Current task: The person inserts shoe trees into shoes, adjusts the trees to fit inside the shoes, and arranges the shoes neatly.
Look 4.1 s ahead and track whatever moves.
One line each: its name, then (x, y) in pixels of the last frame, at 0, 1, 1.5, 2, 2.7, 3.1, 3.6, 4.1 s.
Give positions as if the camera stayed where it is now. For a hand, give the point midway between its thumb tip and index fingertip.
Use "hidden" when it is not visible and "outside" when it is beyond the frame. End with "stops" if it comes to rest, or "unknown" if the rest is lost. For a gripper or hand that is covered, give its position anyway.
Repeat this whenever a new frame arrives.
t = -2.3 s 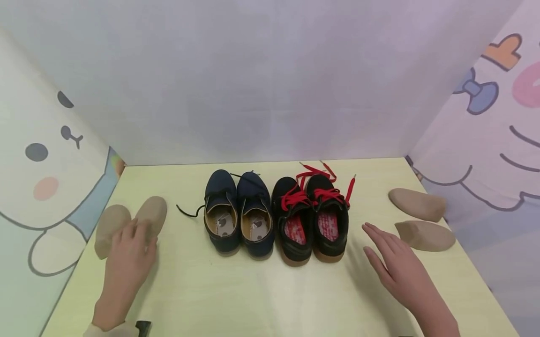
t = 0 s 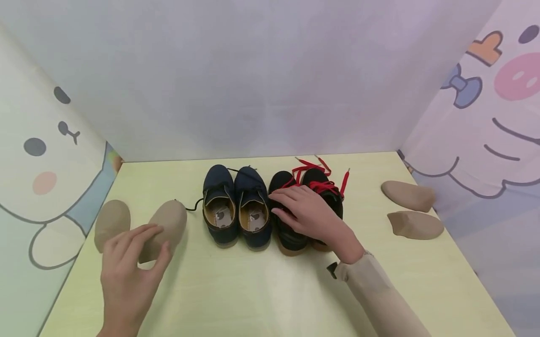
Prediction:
beige shoe tree: (164, 229) (198, 228) (206, 227) (212, 224) (218, 221) (219, 220) stops
left hand: (157, 240) (189, 238) (200, 234) (207, 230) (214, 227) (217, 227) (220, 225) (223, 220)
right hand: (272, 207) (231, 198) (230, 198) (224, 198) (218, 198) stops

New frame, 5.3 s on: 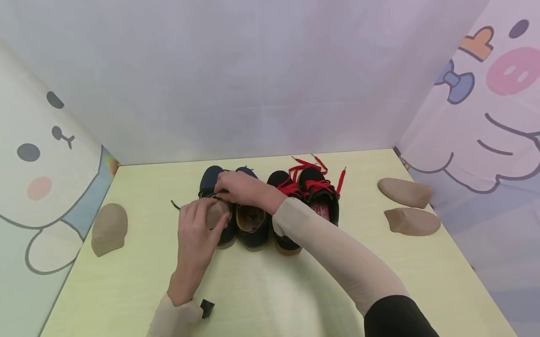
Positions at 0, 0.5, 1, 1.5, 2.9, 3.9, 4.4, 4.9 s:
left hand: (220, 212) (220, 209) (220, 207) (219, 209) (205, 217) stops

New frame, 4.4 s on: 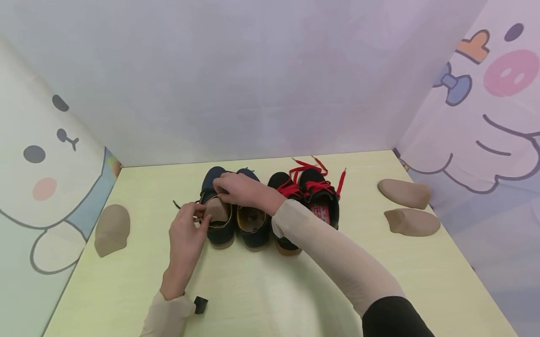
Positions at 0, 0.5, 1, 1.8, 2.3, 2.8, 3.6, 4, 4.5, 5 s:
left hand: (204, 215) (204, 218) (204, 221) (209, 210) (210, 211) (211, 210) (207, 202) (206, 200) (209, 196) (211, 196)

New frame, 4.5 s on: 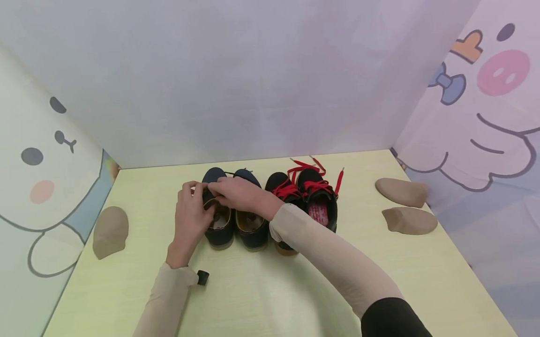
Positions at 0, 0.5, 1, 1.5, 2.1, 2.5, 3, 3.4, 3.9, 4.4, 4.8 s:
left hand: (208, 197) (209, 197) (210, 198) (209, 198) (204, 200) (180, 205) (130, 221) (111, 227) (104, 233) stops
right hand: (215, 201) (215, 201) (215, 201) (216, 202) (216, 203) (221, 202) (232, 207) (236, 205) (240, 204) (244, 206) (247, 204)

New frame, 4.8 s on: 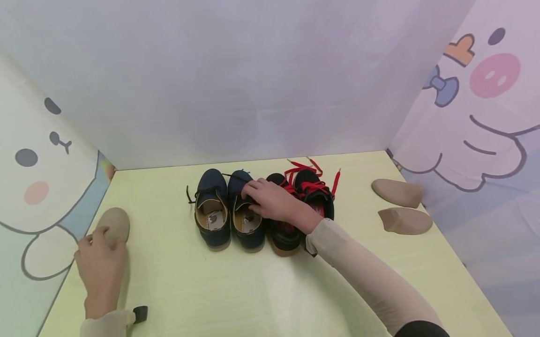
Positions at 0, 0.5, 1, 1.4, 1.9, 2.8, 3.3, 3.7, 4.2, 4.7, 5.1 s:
beige shoe tree: (113, 228) (123, 229) (131, 231) (140, 228) (153, 229) (192, 227) (213, 229) (230, 230) (244, 227) (248, 227) (251, 225)
left hand: (102, 237) (112, 240) (123, 241) (129, 242) (147, 240) (192, 234) (217, 234) (235, 235) (248, 231) (254, 231) (256, 228)

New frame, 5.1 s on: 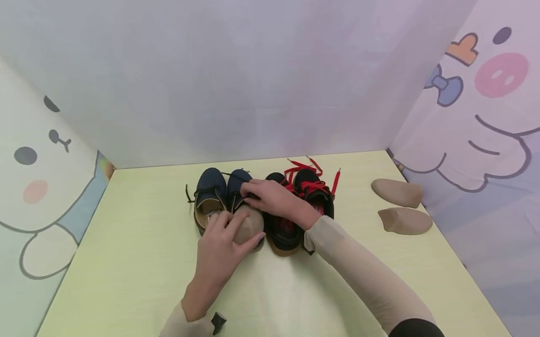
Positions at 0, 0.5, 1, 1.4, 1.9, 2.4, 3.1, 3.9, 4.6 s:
beige shoe tree: (248, 227) (249, 225) (250, 222) (248, 221) (249, 222) (249, 219) stops
left hand: (255, 228) (256, 224) (257, 221) (251, 220) (249, 223) (247, 220) (246, 216) stops

